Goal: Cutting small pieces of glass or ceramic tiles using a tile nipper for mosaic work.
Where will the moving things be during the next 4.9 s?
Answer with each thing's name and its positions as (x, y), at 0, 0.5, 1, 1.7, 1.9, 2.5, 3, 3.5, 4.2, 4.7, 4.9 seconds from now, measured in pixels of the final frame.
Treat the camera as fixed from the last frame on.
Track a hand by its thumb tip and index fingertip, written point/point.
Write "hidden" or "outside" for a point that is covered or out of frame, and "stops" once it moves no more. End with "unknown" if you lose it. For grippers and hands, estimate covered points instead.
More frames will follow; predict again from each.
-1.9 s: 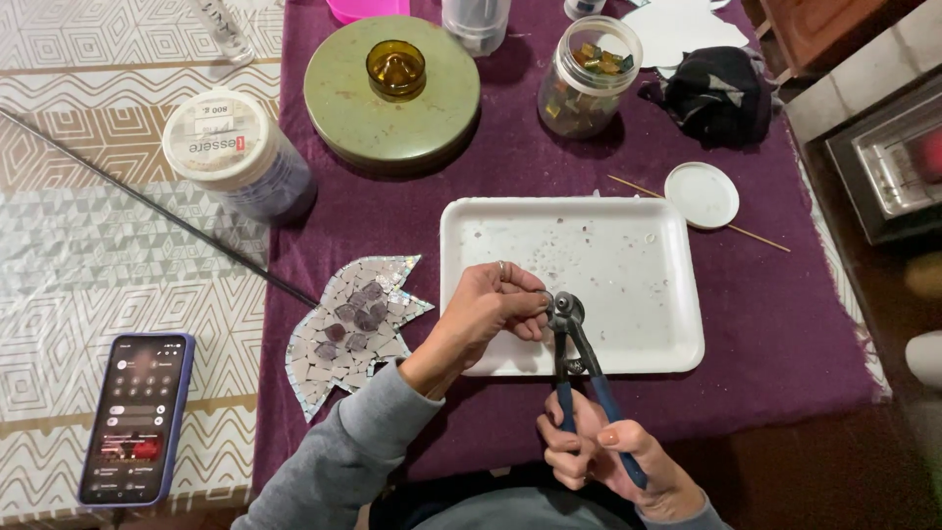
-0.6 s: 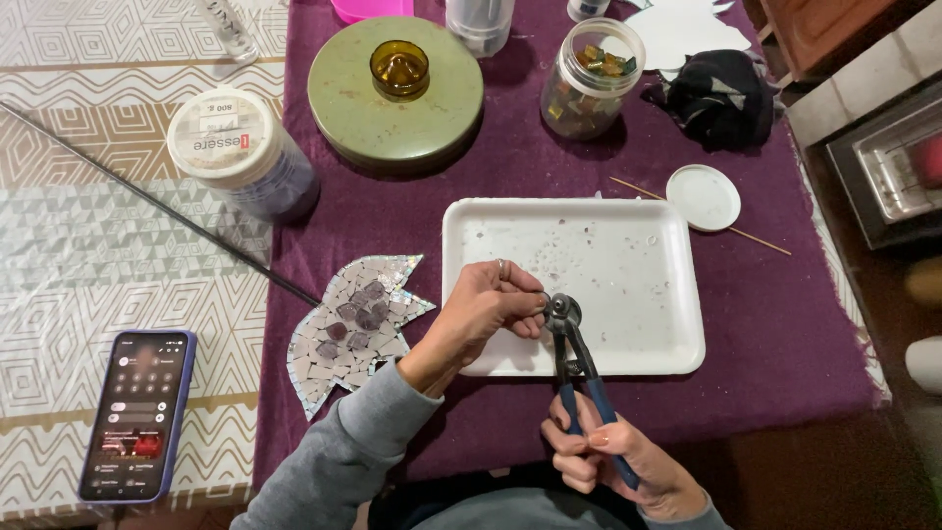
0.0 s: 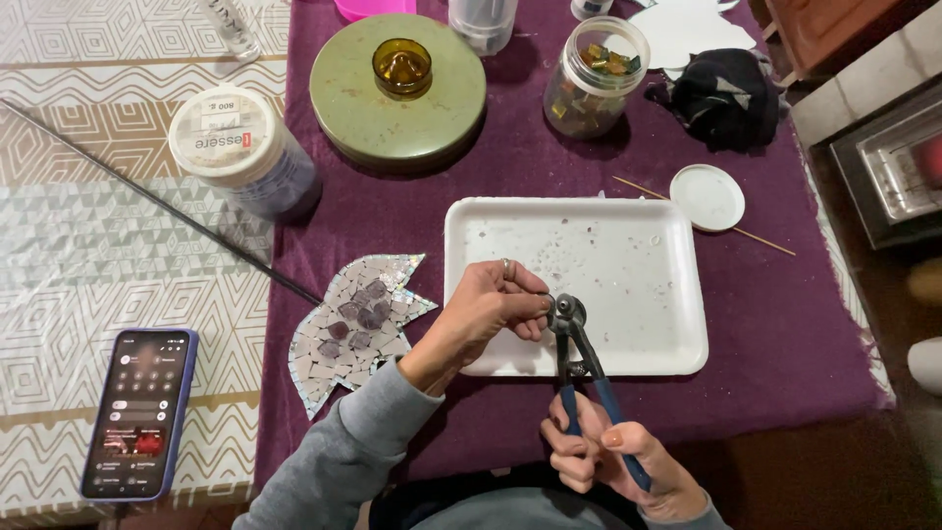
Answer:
left hand: (544, 301)/(541, 292) (544, 303)/(541, 295) (544, 306)/(541, 298) (545, 295)/(546, 292) (546, 297)/(546, 294) (548, 301)/(553, 295) (548, 300)/(553, 295) (547, 297)/(555, 289) (549, 301)/(556, 294) stops
right hand: (607, 435)/(570, 428) (601, 432)/(572, 427) (605, 436)/(580, 430) (627, 426)/(586, 421) (619, 433)/(579, 424) (610, 440)/(572, 428) (597, 437)/(579, 427) (599, 435)/(575, 429) (603, 443)/(570, 430) (598, 436)/(575, 426) (615, 441)/(571, 429)

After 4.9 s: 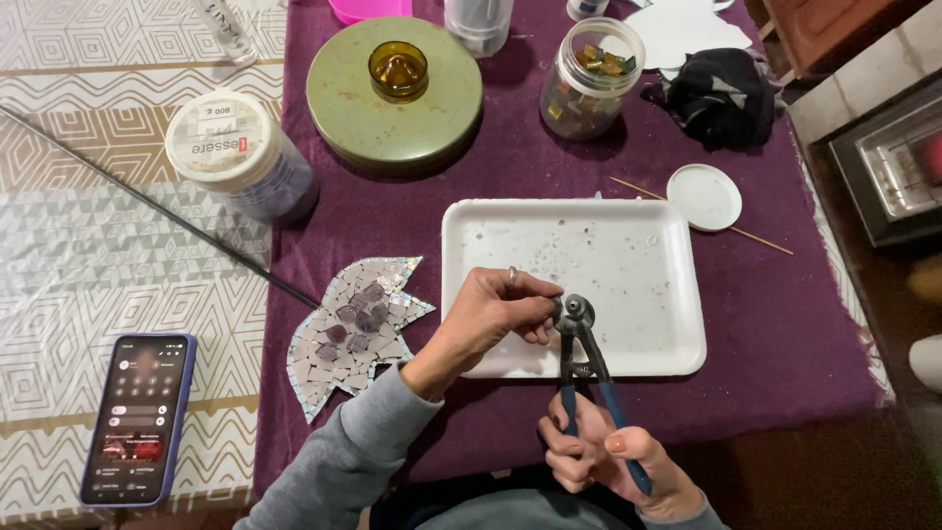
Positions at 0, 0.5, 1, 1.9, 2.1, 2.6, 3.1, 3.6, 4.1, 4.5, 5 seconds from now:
left hand: (548, 304)/(560, 294) (546, 303)/(546, 299) (548, 304)/(549, 302) (549, 306)/(548, 302) (547, 305)/(547, 304) (546, 296)/(556, 274) (545, 290)/(559, 278) (545, 296)/(552, 286) (545, 312)/(546, 304) stops

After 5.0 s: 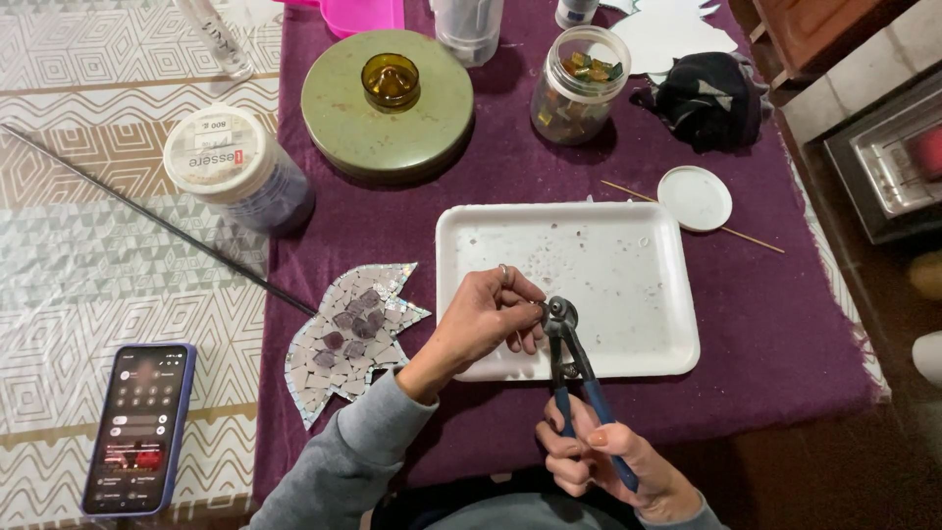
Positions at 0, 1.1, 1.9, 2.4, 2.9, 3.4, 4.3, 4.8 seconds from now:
blue-handled tile nipper: (570, 365) (585, 353) (577, 359) (576, 361) (573, 359) (575, 355) (590, 352) (591, 352)
small purple glass tile piece: (543, 306) (537, 287) (546, 298) (545, 301) (541, 298) (545, 298) (544, 271) (546, 278)
left hand: (537, 308)/(540, 302) (530, 294)/(545, 274) (540, 298)/(540, 293) (537, 300)/(541, 296) (535, 299)/(537, 295) (539, 298)/(541, 292) (522, 261)/(545, 247) (533, 279)/(541, 267)
right hand: (595, 436)/(565, 432) (617, 419)/(581, 417) (609, 433)/(573, 424) (608, 430)/(573, 425) (601, 431)/(578, 426) (599, 419)/(579, 419) (621, 417)/(583, 414) (622, 416)/(582, 412)

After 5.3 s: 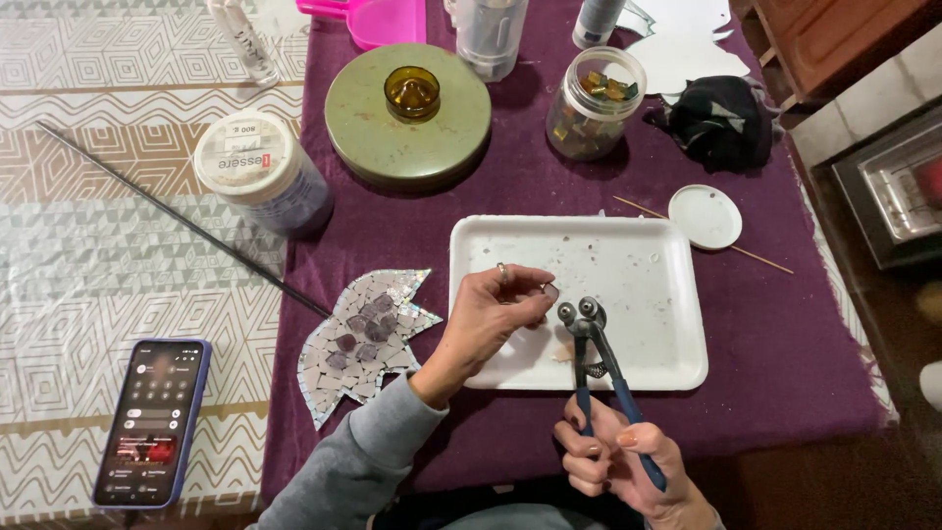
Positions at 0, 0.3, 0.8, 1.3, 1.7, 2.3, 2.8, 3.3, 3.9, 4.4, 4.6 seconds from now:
small purple glass tile piece: (551, 291) (550, 291) (556, 291) (551, 292) (550, 287) (559, 309) stops
left hand: (548, 297)/(548, 277) (547, 300)/(536, 263) (548, 299)/(550, 288) (547, 293)/(544, 277) (543, 289)/(541, 284) (554, 310)/(554, 306) (548, 306)/(546, 302) stops
right hand: (627, 433)/(589, 429) (627, 432)/(587, 428) (628, 432)/(588, 428) (625, 432)/(586, 428) (626, 431)/(586, 427) (613, 449)/(577, 435) (611, 455)/(578, 437) (605, 447)/(578, 436) (612, 452)/(573, 438) (602, 449)/(578, 436) (595, 445)/(589, 440)

